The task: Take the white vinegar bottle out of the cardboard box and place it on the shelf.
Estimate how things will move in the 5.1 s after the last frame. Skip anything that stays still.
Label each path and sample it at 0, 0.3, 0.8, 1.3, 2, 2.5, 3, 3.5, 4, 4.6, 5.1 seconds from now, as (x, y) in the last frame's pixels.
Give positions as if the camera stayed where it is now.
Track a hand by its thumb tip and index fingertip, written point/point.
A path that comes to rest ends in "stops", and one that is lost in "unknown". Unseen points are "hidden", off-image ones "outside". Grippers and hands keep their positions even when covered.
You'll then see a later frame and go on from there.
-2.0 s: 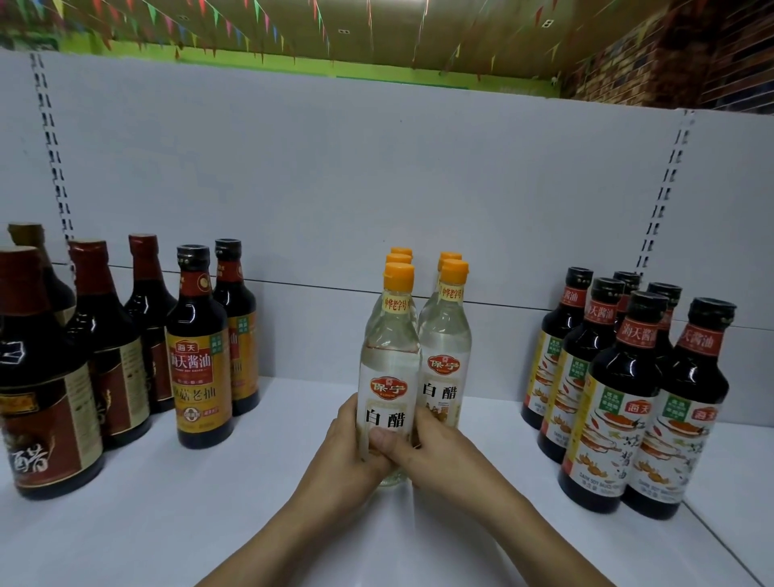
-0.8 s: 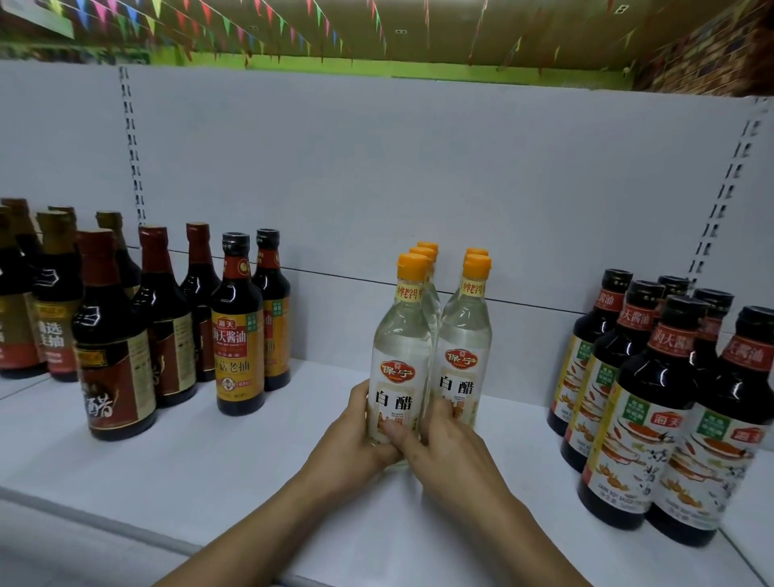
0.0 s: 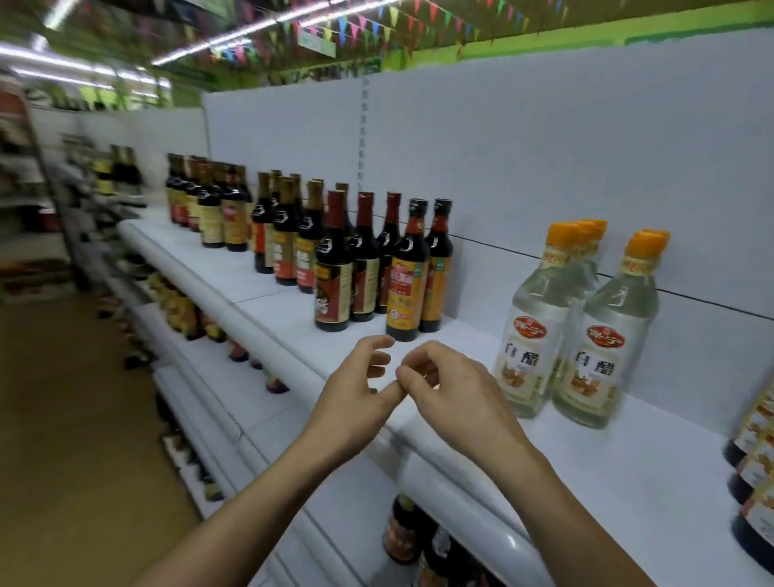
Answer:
left hand: (409, 372)/(395, 334) (260, 399)/(251, 372) outside outside outside outside outside outside outside outside outside
right hand: (402, 363)/(402, 360) (262, 391)/(263, 383) outside outside outside outside outside outside outside outside outside

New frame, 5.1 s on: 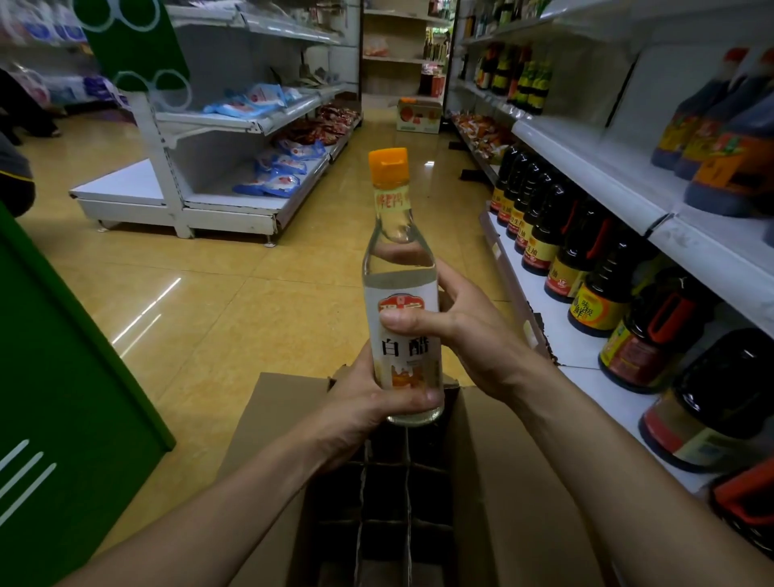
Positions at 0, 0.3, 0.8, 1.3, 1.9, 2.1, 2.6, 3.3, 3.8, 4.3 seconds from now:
white vinegar bottle with orange cap: (402, 293) (407, 281) (384, 268) (408, 146) hidden hidden hidden hidden hidden hidden
left hand: (441, 401)/(415, 343) (431, 383)/(402, 334) (405, 375)/(378, 321) (440, 298)/(398, 231) unknown
right hand: (389, 322)/(386, 255) (382, 303)/(397, 259) (368, 327)/(368, 277) (377, 215)/(383, 181) unknown

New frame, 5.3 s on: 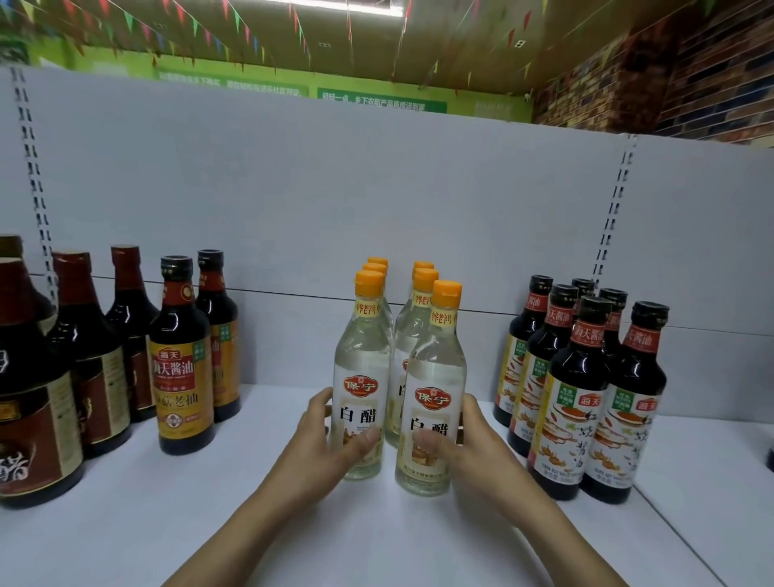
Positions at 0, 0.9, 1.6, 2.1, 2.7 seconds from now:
left hand: (378, 424)/(346, 381) (391, 430)/(380, 393) (321, 381)/(331, 385) (335, 354)/(373, 375) (346, 358)/(383, 382)
right hand: (414, 430)/(431, 399) (405, 422)/(420, 375) (431, 454)/(427, 377) (445, 359)/(417, 377) (439, 378)/(407, 393)

